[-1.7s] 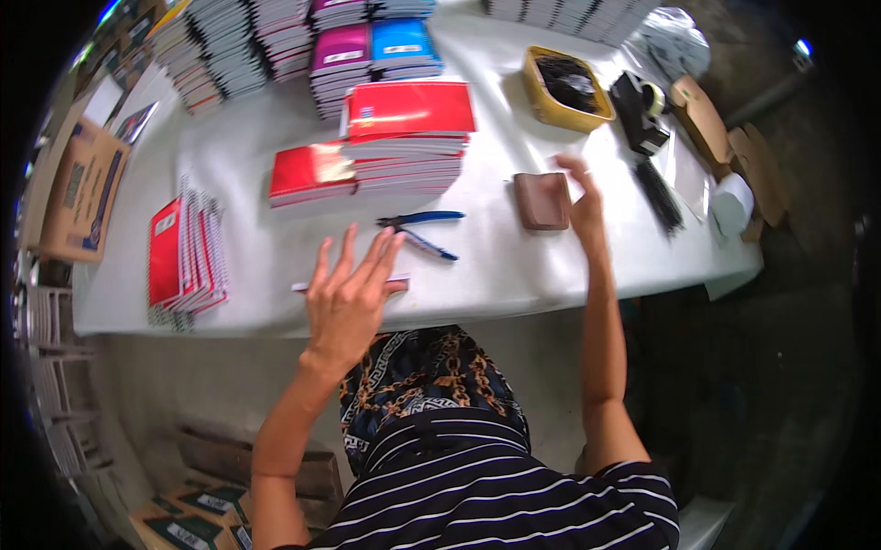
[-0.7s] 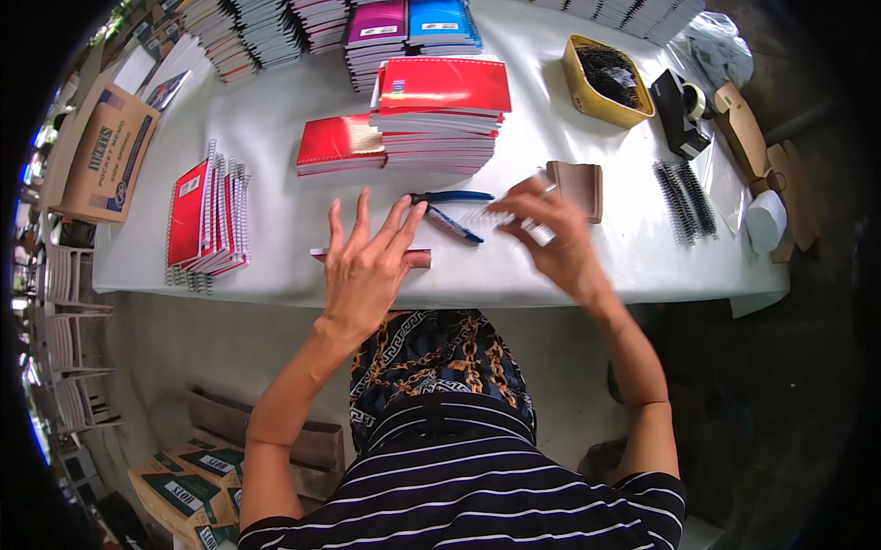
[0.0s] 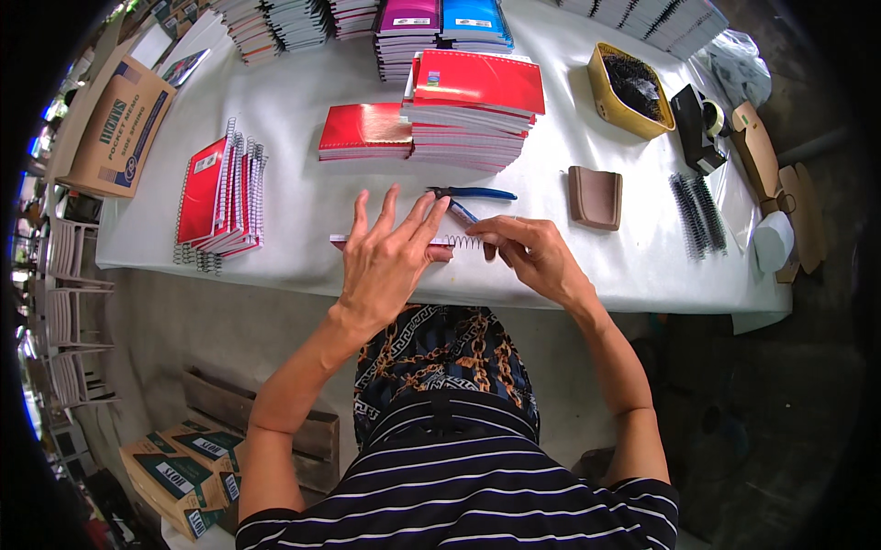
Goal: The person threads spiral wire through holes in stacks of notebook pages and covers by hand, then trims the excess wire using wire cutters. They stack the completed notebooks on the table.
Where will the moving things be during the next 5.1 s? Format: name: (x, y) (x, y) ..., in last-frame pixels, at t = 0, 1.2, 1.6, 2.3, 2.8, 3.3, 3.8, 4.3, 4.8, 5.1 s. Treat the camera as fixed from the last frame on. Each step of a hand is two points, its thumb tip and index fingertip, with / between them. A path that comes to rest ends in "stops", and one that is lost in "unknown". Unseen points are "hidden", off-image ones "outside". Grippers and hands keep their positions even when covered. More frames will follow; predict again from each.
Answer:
red pocket notebook: (392, 246) (374, 245) (371, 230) (392, 226) (401, 227) (400, 227) (382, 226) (370, 223) (357, 212) (197, 161)
black spiral wire coil: (489, 242) (466, 252) (437, 246) (445, 228) (432, 224) (417, 218) (383, 210) (392, 214) (374, 210) (211, 148)
brown rubbing pad: (596, 197) (437, 231) (419, 208) (420, 197) (409, 200) (449, 194) (581, 214) stops
blue-handled wire cutters: (465, 199) (465, 199) (465, 199) (465, 199) (465, 199) (465, 199) (465, 199) (421, 277) (400, 260) (437, 187)
left hand: (441, 255)/(449, 196) (390, 267)/(401, 198) (385, 241)/(384, 176) (388, 228)/(337, 155) (385, 224)/(340, 159) (378, 229)/(352, 162) (363, 237)/(369, 198) (393, 253)/(375, 202) (368, 244)/(353, 187) (225, 186)/(202, 142)
right hand: (484, 256)/(474, 238) (466, 243)/(439, 225) (456, 217)/(436, 199) (448, 198)/(424, 191) (418, 202)/(412, 192) (477, 206)/(462, 188) (500, 202)/(513, 180) (429, 284)/(428, 251) (420, 252)/(414, 248) (439, 195)/(436, 174)

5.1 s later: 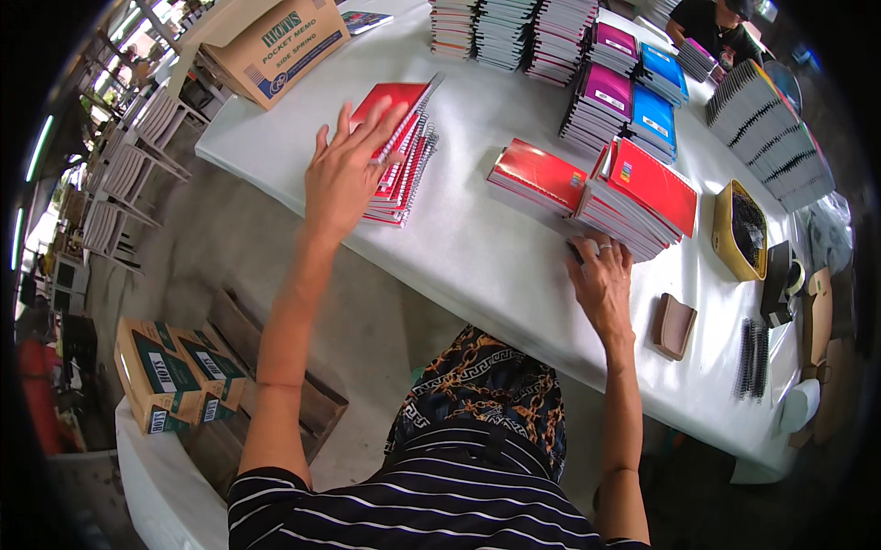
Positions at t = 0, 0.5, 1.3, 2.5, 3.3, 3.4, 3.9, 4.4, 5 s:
red pocket notebook: (385, 118) (379, 138) stops
red pocket notebook: (541, 172) (537, 173) (541, 283) (535, 281) (535, 278) (534, 277) (531, 283) (532, 280) (519, 285)
black spiral wire coil: (409, 115) (409, 140) stops
black spiral wire coil: hidden hidden hidden (747, 322) (605, 304) (602, 306) (600, 348) (596, 316) (594, 323)
black spiral wire coil: hidden hidden hidden hidden (579, 314) (579, 314) (654, 330) (707, 342) (718, 342)
brown rubbing pad: (673, 326) (673, 326) (673, 326) (673, 326) (673, 326) (673, 326) (673, 326) (673, 326) (600, 312)
blue-handled wire cutters: (580, 254) (610, 274) stops
left hand: (401, 156)/(400, 104) (383, 194)/(348, 143) (522, 289)/(535, 226) (563, 299)/(590, 256) (551, 289)/(597, 257) (552, 289)/(597, 256) (561, 322)/(600, 279) (561, 325)/(606, 283) (519, 309)/(556, 253)
right hand: (572, 261)/(578, 242) (539, 207)/(537, 186) (551, 298)/(561, 288) (730, 314)/(737, 300) (595, 306)/(592, 292) (593, 310)/(591, 299) (596, 315)/(593, 308) (722, 324)/(714, 307) (632, 337)/(604, 301)

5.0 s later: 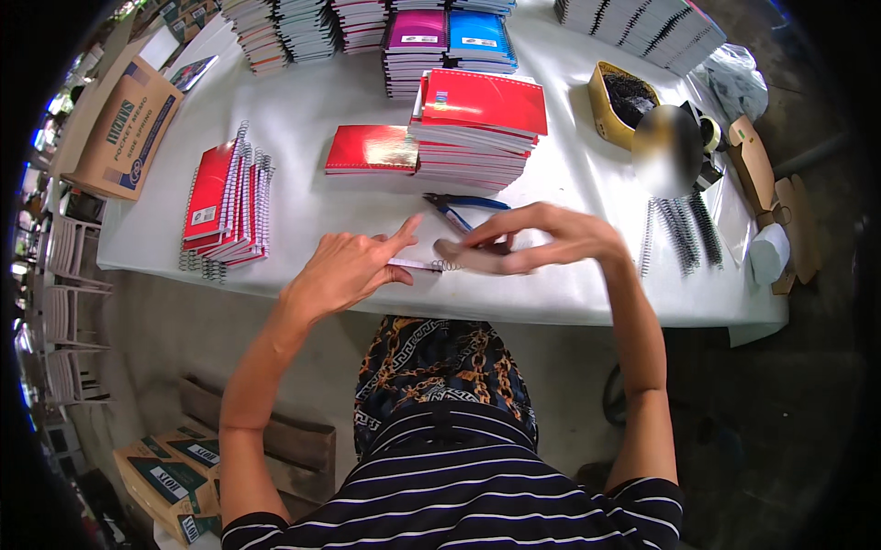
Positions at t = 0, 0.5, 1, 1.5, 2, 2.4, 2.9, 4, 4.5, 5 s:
red pocket notebook: (385, 263) (386, 257) (376, 240) (401, 227) (416, 225) (420, 226) (428, 233) (381, 226) (371, 234) (377, 229)
black spiral wire coil: (482, 267) (474, 281) (445, 268) (469, 233) (473, 233) (460, 228) (457, 239) (385, 215) (394, 235) (397, 226)
brown rubbing pad: (472, 256) (454, 251) (441, 233) (438, 210) (450, 205) (436, 204) (436, 208) (579, 223) stops
blue-handled wire cutters: (460, 209) (460, 209) (460, 209) (460, 209) (460, 209) (460, 209) (460, 209) (460, 209) (456, 232) (403, 289)
left hand: (405, 284)/(418, 213) (410, 272)/(422, 213) (406, 258)/(405, 192) (399, 237)/(383, 155) (407, 237)/(382, 168) (405, 230)/(388, 169) (408, 229)/(385, 169) (381, 249)/(376, 197) (399, 274)/(375, 223) (384, 264)/(370, 213)
right hand: (520, 268)/(484, 240) (489, 258)/(458, 241) (461, 249)/(441, 224) (461, 218)/(433, 205) (453, 219)/(435, 205) (455, 208)/(437, 192) (437, 216)/(422, 201) (510, 230)/(518, 207) (458, 257)/(456, 228) (411, 297)/(415, 286)

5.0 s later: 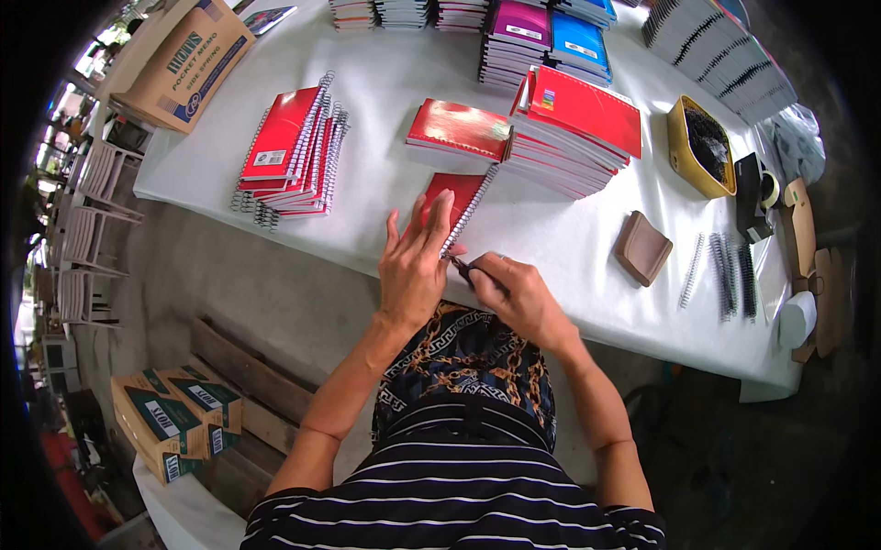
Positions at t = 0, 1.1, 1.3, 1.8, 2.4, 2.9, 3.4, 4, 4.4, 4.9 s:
red pocket notebook: (449, 210) (277, 137) (282, 138) (279, 151) (286, 149) (289, 151) (276, 159) (286, 152) stops
red pocket notebook: (461, 128) (461, 128) (461, 128) (461, 128) (461, 128) (461, 128) (461, 128) (461, 128) (459, 132) (518, 236)
black spiral wire coil: (469, 212) (239, 146) (245, 143) (246, 154) (254, 150) (255, 153) (243, 163) (253, 157) stops
blue-handled wire cutters: (476, 276) (512, 199) stops
left hand: (447, 246)/(447, 192) (270, 138)/(275, 117) (279, 130)/(277, 114) (337, 77)/(311, 117) (244, 130)/(292, 140) (249, 126)/(294, 136) (325, 80)/(305, 132) (282, 102)/(299, 116) (286, 148)/(229, 101) (500, 265)/(512, 208)
right hand: (471, 285)/(476, 274) (332, 115)/(346, 95) (299, 145)/(322, 108) (291, 231)/(284, 223) (324, 142)/(336, 135) (331, 146)/(352, 129) (301, 236)/(286, 219) (305, 132)/(342, 116) (449, 153)/(440, 116) (557, 217)/(548, 187)

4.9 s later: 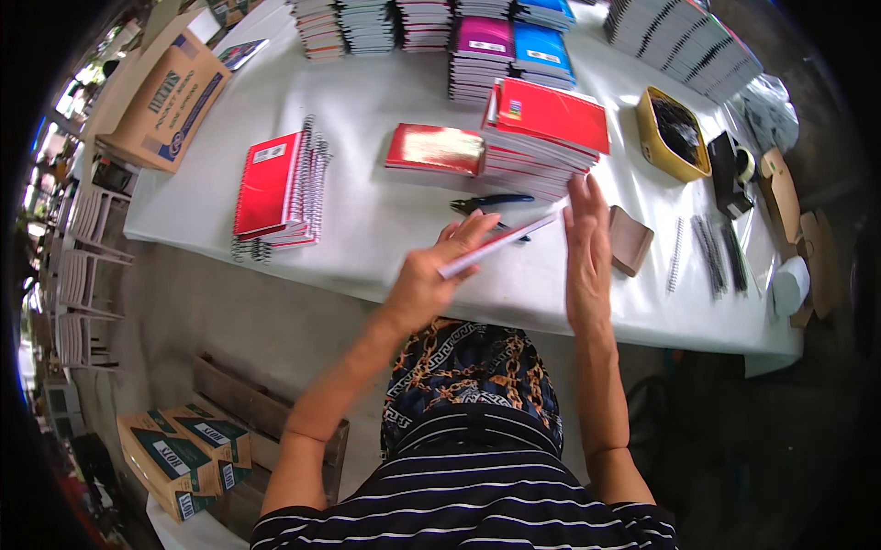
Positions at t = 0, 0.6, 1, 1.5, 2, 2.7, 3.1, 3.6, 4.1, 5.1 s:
red pocket notebook: (498, 243) (478, 262) (481, 263) (485, 260) (484, 263) (483, 263) (482, 263) (483, 276) (460, 273) (481, 250)
black spiral wire coil: (676, 254) (676, 254) (670, 235) (595, 258) (599, 253) (586, 280) (593, 282) (545, 290) (554, 288) (548, 265)
brown rubbing pad: (628, 241) (628, 241) (628, 241) (628, 241) (628, 241) (628, 241) (628, 241) (610, 230) (554, 263) (520, 248)
left hand: (486, 274)/(491, 218) (500, 265)/(532, 217) (531, 276)/(531, 229) (530, 280)/(543, 225) (519, 278)/(537, 233) (518, 278)/(540, 230) (524, 283)/(550, 239) (498, 285)/(544, 237) (471, 288)/(496, 244) (479, 258)/(491, 187)
right hand: (534, 221)/(524, 193) (556, 261)/(561, 232) (655, 221)/(652, 203) (616, 274)/(626, 268) (570, 255)/(569, 239) (542, 288)/(543, 270) (541, 284)/(553, 271) (607, 256)/(606, 230) (576, 273)/(544, 254) (537, 250)/(502, 236)

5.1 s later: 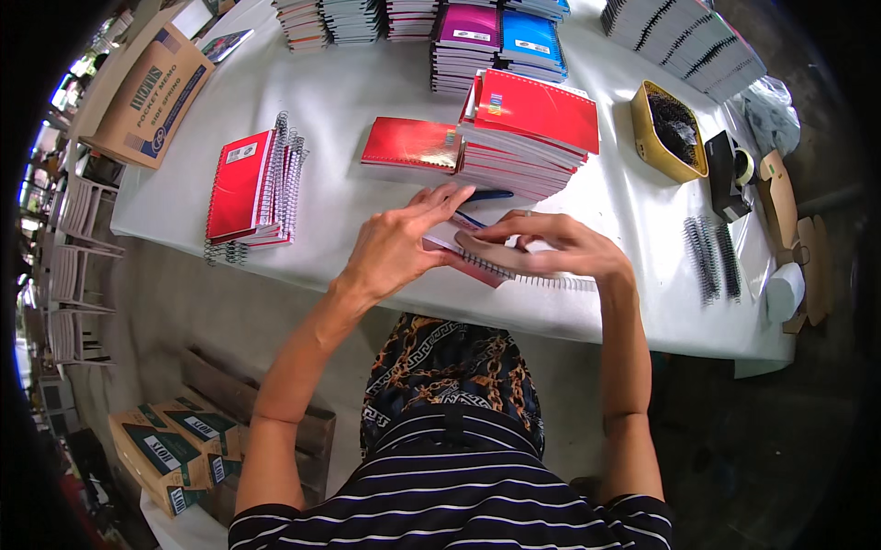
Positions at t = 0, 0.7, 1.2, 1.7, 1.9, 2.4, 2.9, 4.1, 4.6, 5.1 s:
red pocket notebook: (456, 256) (470, 265) (472, 266) (369, 225) (394, 232) (398, 221) (367, 207) (237, 182) stops
red pocket notebook: (412, 142) (412, 142) (412, 142) (412, 142) (412, 142) (412, 142) (412, 142) (468, 221) (444, 269) (432, 264)
black spiral wire coil: (526, 276) (500, 273) (486, 264) (371, 217) (402, 229) (406, 221) (382, 200) (263, 171) stops
brown rubbing pad: (498, 253) (484, 245) (492, 241) (613, 244) stops
blue-handled wire cutters: (471, 205) (471, 205) (471, 205) (471, 205) (466, 210) (428, 285) (427, 275) (496, 237) stops
left hand: (456, 260)/(470, 186) (456, 261)/(432, 182) (452, 266)/(434, 191) (369, 242)/(357, 203) (398, 255)/(383, 213) (403, 250)/(386, 202) (371, 238)/(365, 186) (449, 257)/(441, 193) (491, 292)/(509, 219) (471, 270)/(500, 217)
right hand: (515, 257)/(480, 238) (494, 255)/(482, 240) (511, 247)/(484, 224) (527, 246)/(533, 221) (463, 227)/(461, 198) (426, 305)/(418, 267) (432, 272)/(418, 262) (491, 225)/(545, 173) (466, 286)/(477, 260) (687, 238)/(692, 236)

